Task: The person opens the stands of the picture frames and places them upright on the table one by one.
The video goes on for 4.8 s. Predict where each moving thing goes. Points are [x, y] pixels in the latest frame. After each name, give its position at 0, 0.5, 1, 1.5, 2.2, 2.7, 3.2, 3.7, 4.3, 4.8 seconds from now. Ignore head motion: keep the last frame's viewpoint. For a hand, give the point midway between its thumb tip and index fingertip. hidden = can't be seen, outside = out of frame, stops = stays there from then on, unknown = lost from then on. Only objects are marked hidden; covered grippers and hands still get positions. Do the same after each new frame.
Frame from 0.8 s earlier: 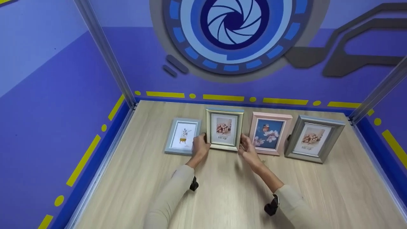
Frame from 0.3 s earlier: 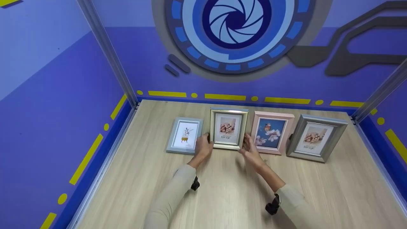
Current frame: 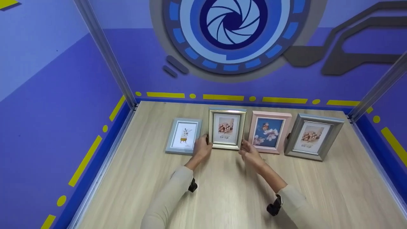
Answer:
light blue picture frame: [184, 136] [184, 136] [184, 136] [184, 136] [184, 139] [184, 147] [184, 151] [193, 157] [218, 156] [232, 157]
left hand: [212, 142] [195, 150] [170, 150] [172, 147] [171, 149] [173, 159] [176, 170] [185, 174] [211, 171] [228, 173]
right hand: [243, 148] [230, 163] [206, 162] [198, 157] [199, 158] [204, 159] [204, 163] [214, 169] [233, 165] [238, 161]

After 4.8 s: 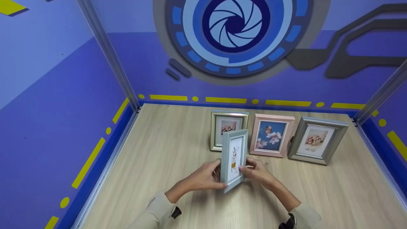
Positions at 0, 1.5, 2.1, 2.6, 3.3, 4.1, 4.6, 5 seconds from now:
light blue picture frame: [234, 160] [245, 159] [242, 159] [237, 160] [226, 158] [208, 153] [193, 143] [189, 135]
left hand: [230, 176] [235, 174] [230, 174] [230, 172] [214, 169] [197, 162] [183, 153] [179, 144]
right hand: [241, 164] [243, 166] [244, 165] [244, 164] [238, 162] [227, 158] [213, 149] [206, 147]

